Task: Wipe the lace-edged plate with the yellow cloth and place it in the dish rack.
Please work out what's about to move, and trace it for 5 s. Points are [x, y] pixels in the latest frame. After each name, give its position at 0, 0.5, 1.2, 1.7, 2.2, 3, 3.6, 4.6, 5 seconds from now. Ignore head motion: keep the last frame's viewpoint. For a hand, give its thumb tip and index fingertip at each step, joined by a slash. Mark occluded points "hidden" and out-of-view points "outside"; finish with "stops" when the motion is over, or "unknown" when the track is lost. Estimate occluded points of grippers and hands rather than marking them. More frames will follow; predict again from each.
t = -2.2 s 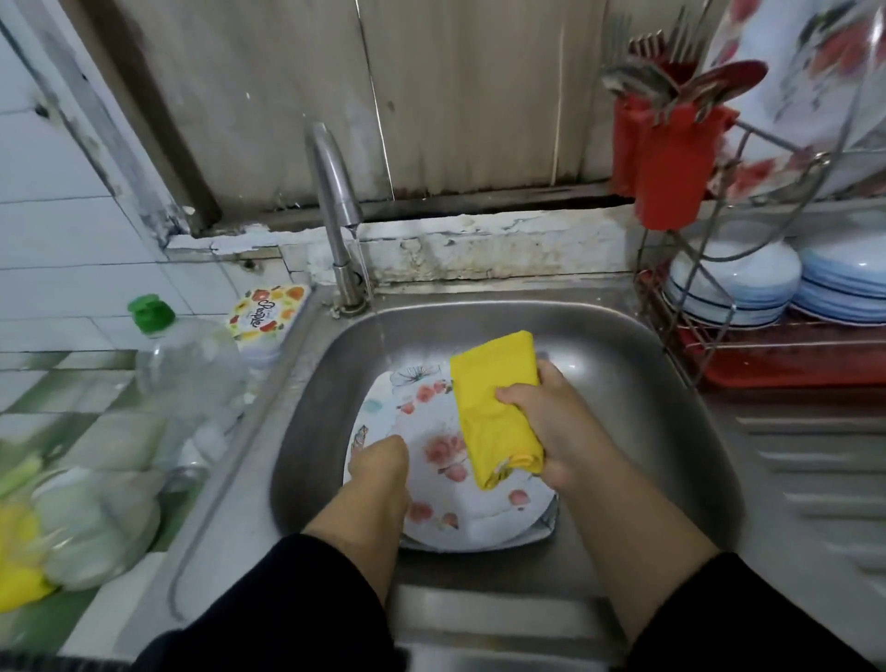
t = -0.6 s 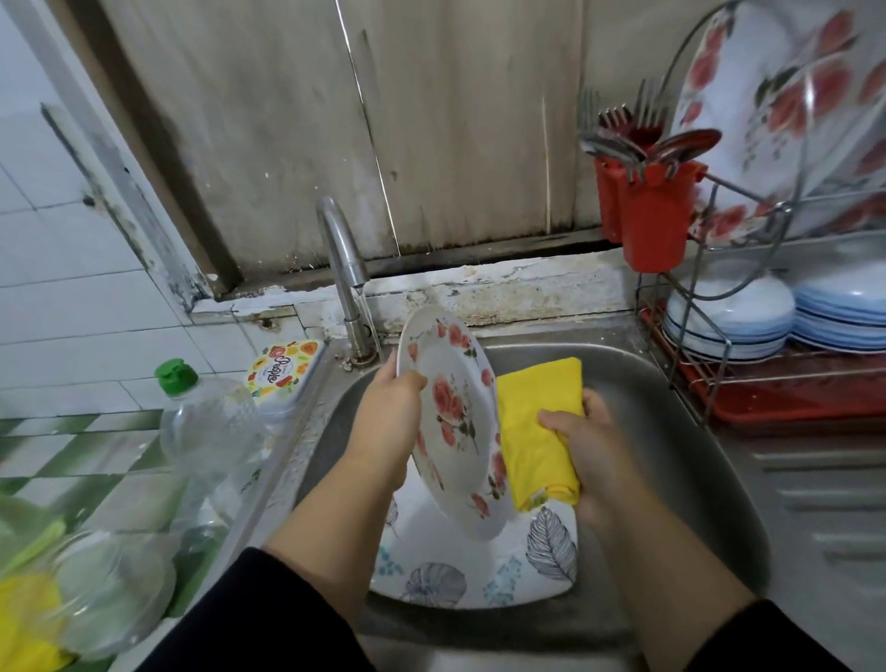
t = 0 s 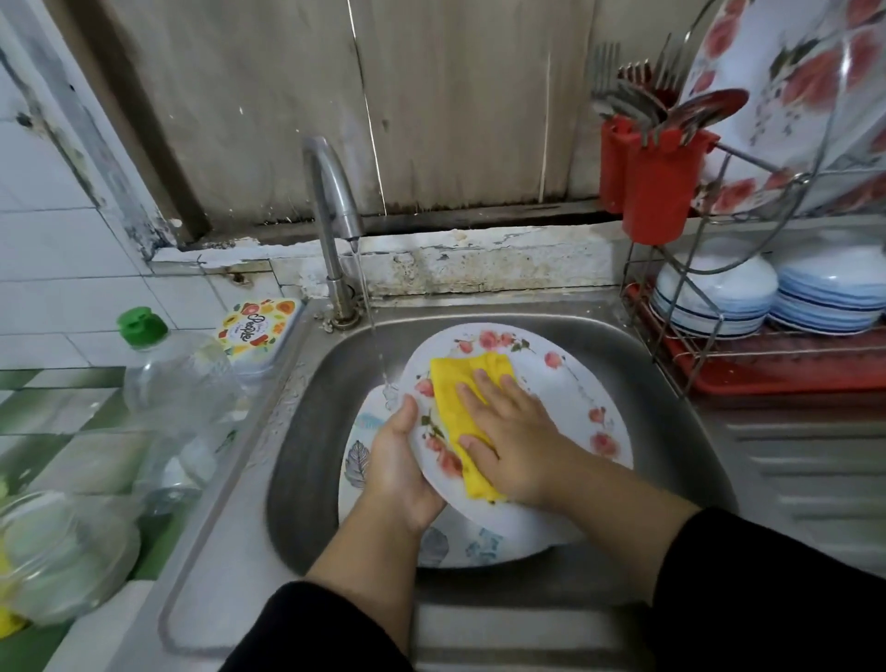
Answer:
yellow cloth: [464, 409] [488, 361] [521, 355] [531, 346] [579, 439] [588, 397] [576, 387] [581, 405] [739, 383]
round white plate with red roses: [515, 430] [517, 430] [515, 424] [511, 421] [521, 401] [557, 360] [572, 332] [593, 358] [601, 351]
left hand: [418, 391]/[472, 391] [416, 390]/[467, 391] [416, 391]/[462, 385] [417, 386]/[461, 380] [416, 364]/[462, 359] [457, 331]/[492, 316] [528, 318]/[563, 328] [510, 334]/[567, 345] [492, 385]/[461, 398]
right hand: [458, 433]/[460, 378] [471, 387]/[481, 340] [523, 370]/[512, 348] [518, 370]/[512, 326] [595, 475]/[552, 418] [650, 432]/[573, 377] [614, 425]/[548, 332] [604, 435]/[529, 347] [680, 318]/[677, 294]

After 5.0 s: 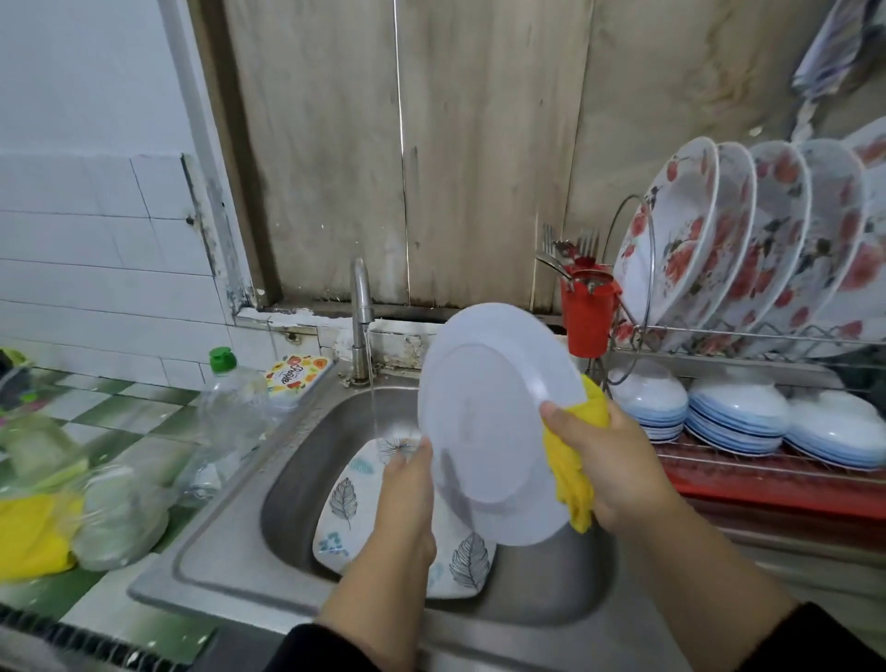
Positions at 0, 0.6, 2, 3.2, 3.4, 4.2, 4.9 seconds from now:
yellow cloth: [573, 454] [530, 493] [476, 372] [566, 433] [544, 448] [554, 440] [546, 528]
round white plate with red roses: [501, 423] [400, 450] [417, 432] [472, 396] [459, 409] [509, 398] [443, 425]
left hand: [428, 434]/[414, 445] [315, 438]/[316, 439] [363, 364]/[368, 375] [382, 378]/[395, 379] [374, 346]/[378, 375] [483, 505]/[484, 464] [358, 477]/[410, 461]
right hand: [541, 405]/[542, 390] [511, 443]/[509, 452] [453, 311]/[452, 297] [569, 388]/[561, 387] [548, 408]/[538, 413] [537, 370]/[458, 391] [646, 390]/[517, 386]

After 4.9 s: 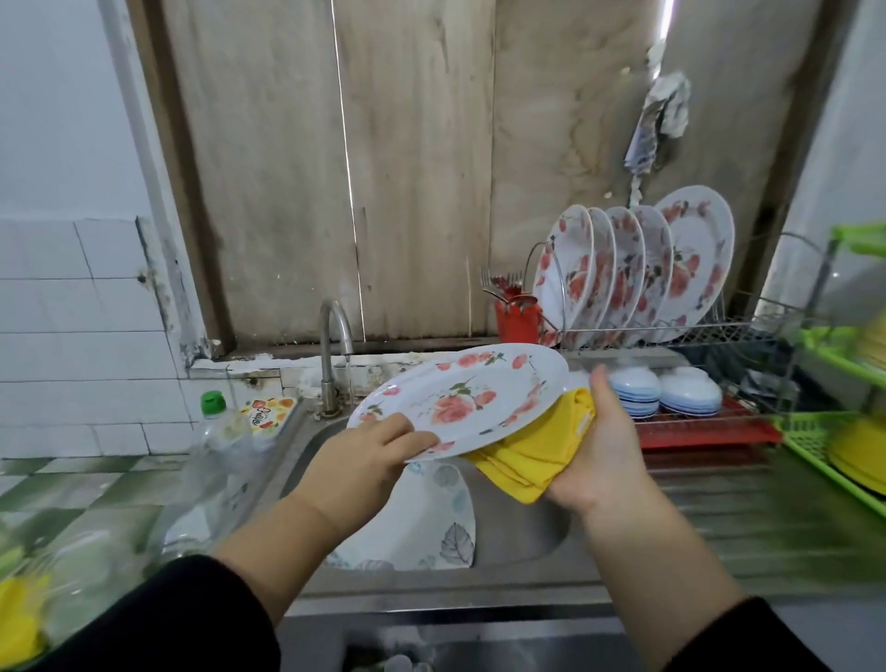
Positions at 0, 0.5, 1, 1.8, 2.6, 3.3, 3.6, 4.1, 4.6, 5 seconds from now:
yellow cloth: [537, 448] [537, 485] [603, 467] [682, 285] [680, 235] [675, 247] [690, 252] [650, 330] [506, 433] [444, 458]
round white plate with red roses: [460, 400] [491, 400] [614, 371] outside [770, 232] [714, 258] [720, 259] [731, 280] [731, 280] hidden
left hand: [398, 452]/[434, 434] [472, 460]/[484, 466] [550, 390]/[561, 377] [649, 239]/[658, 228] [672, 183]/[673, 186] [667, 199]/[673, 201] [677, 204]/[692, 202] [633, 282]/[641, 285] [487, 399]/[494, 413] [393, 467]/[400, 471]
right hand: [579, 357]/[510, 363] [555, 436]/[523, 393] [682, 446]/[654, 395] outside [804, 221]/[792, 219] [722, 245]/[724, 229] [741, 242]/[741, 227] [684, 296]/[648, 303] [513, 401]/[497, 391] [441, 432]/[436, 424]

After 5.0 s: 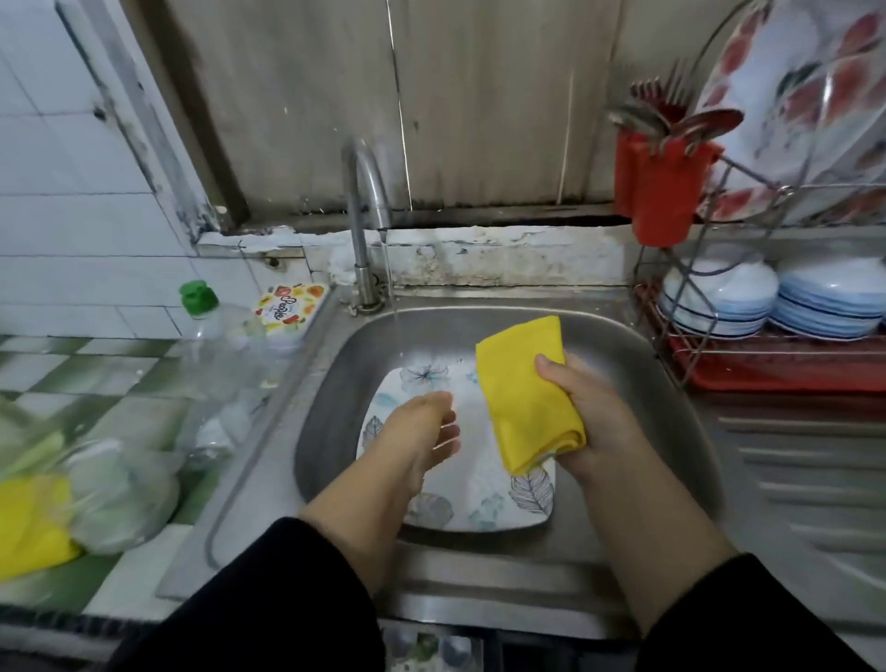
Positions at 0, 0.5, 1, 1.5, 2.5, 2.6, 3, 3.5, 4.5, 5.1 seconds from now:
yellow cloth: [527, 394] [509, 422] [510, 426] [517, 421] [548, 394] [551, 393] [461, 410] [585, 430] [553, 353] [511, 397]
square white plate with leaf pattern: [460, 450] [451, 449] [461, 445] [469, 434] [475, 355] [482, 356] [549, 391] [518, 394] [527, 401] [559, 370]
left hand: [452, 396]/[460, 402] [399, 443]/[387, 449] [388, 445]/[386, 449] [418, 434]/[430, 433] [451, 289]/[466, 300] [451, 284]/[478, 304] [444, 338]/[510, 353] [434, 363]/[478, 364] [439, 365]/[489, 366] [458, 320]/[511, 335]
right hand: [527, 358]/[516, 342] [503, 393]/[494, 383] [505, 398]/[497, 385] [512, 393]/[503, 381] [553, 366]/[540, 356] [559, 364]/[550, 349] [456, 377]/[455, 343] [561, 428]/[572, 387] [527, 355]/[547, 324] [521, 465]/[486, 356]

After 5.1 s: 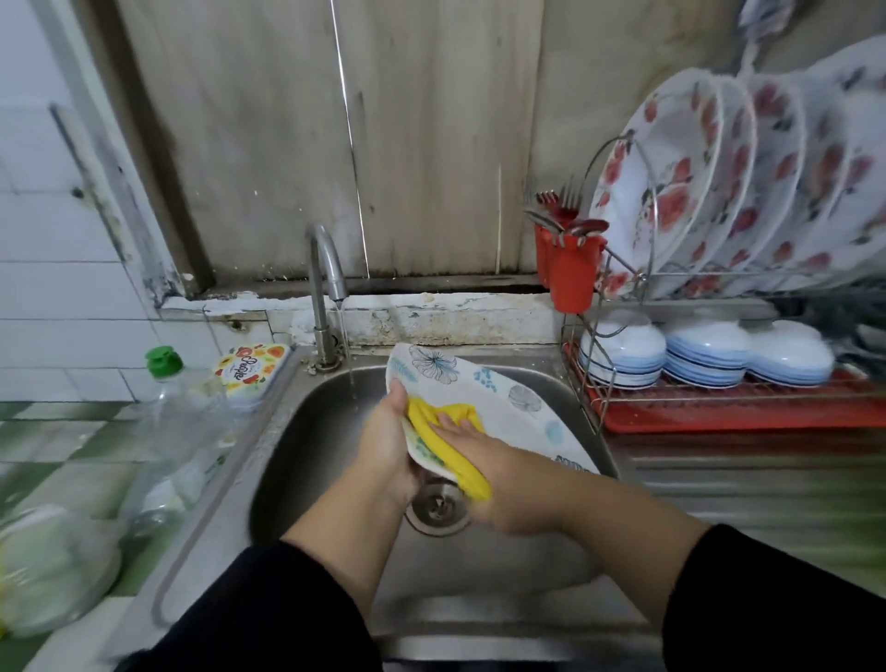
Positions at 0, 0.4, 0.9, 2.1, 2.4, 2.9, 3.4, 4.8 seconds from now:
yellow cloth: [447, 443] [575, 409] [725, 478] [403, 384] [457, 295] [477, 254] [445, 402] [612, 383]
square white plate with leaf pattern: [487, 418] [533, 428] [547, 423] [407, 383] [444, 388] [434, 373] [418, 327] [596, 360]
left hand: [402, 378]/[449, 389] [460, 320]/[500, 337] [374, 441]/[401, 434] [231, 311]/[264, 317] [280, 297]/[307, 298] [235, 269]/[289, 308] [251, 255]/[289, 262] [647, 490]/[584, 459]
right hand: [457, 504]/[426, 408] [535, 400]/[505, 352] [778, 432]/[630, 355] [416, 398]/[376, 334] [444, 268]/[436, 215] [461, 214]/[439, 182] [431, 420]/[407, 331] [634, 329]/[544, 331]

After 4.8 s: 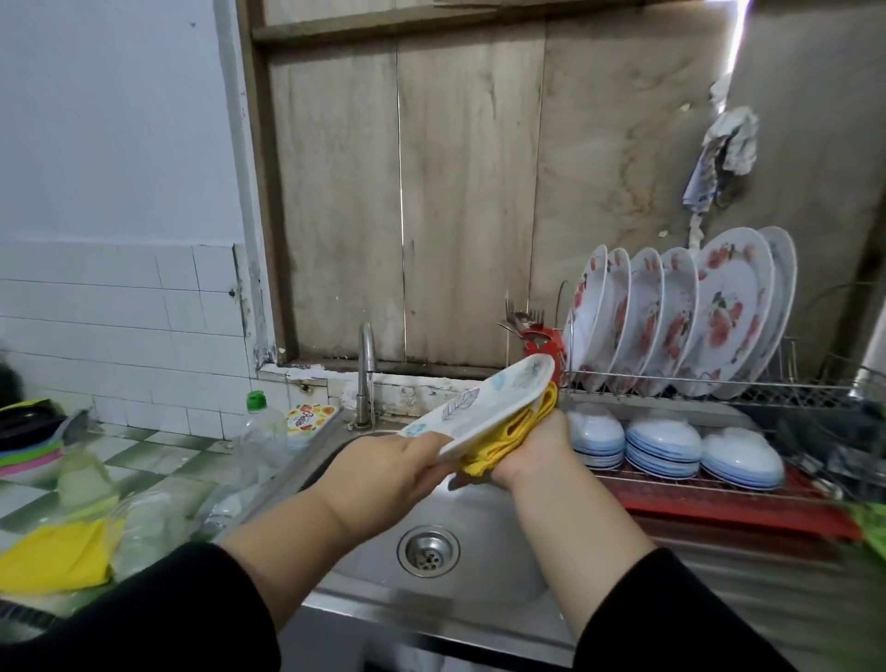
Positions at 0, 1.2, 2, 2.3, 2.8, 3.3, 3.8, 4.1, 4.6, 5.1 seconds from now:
yellow cloth: [509, 432] [389, 481] [441, 428] [566, 373] [754, 270] [717, 272] [697, 282] [702, 292] [706, 317] [732, 513]
square white plate with leaf pattern: [478, 407] [383, 408] [661, 443] outside outside [847, 259] [795, 292] [798, 293] stops
left hand: [463, 461]/[444, 448] [375, 447]/[399, 439] [417, 394]/[437, 380] [540, 333]/[557, 316] [724, 223]/[733, 211] [695, 232]/[699, 222] [675, 245]/[686, 235] [680, 253]/[686, 245] [684, 276]/[693, 267] [689, 480]/[707, 472]
right hand: [521, 398]/[472, 396] [420, 444]/[417, 410] [827, 518]/[818, 466] outside outside outside/[870, 219] [815, 253]/[812, 244] [825, 234]/[822, 242] [857, 249]/[852, 258] [757, 477]/[740, 467]

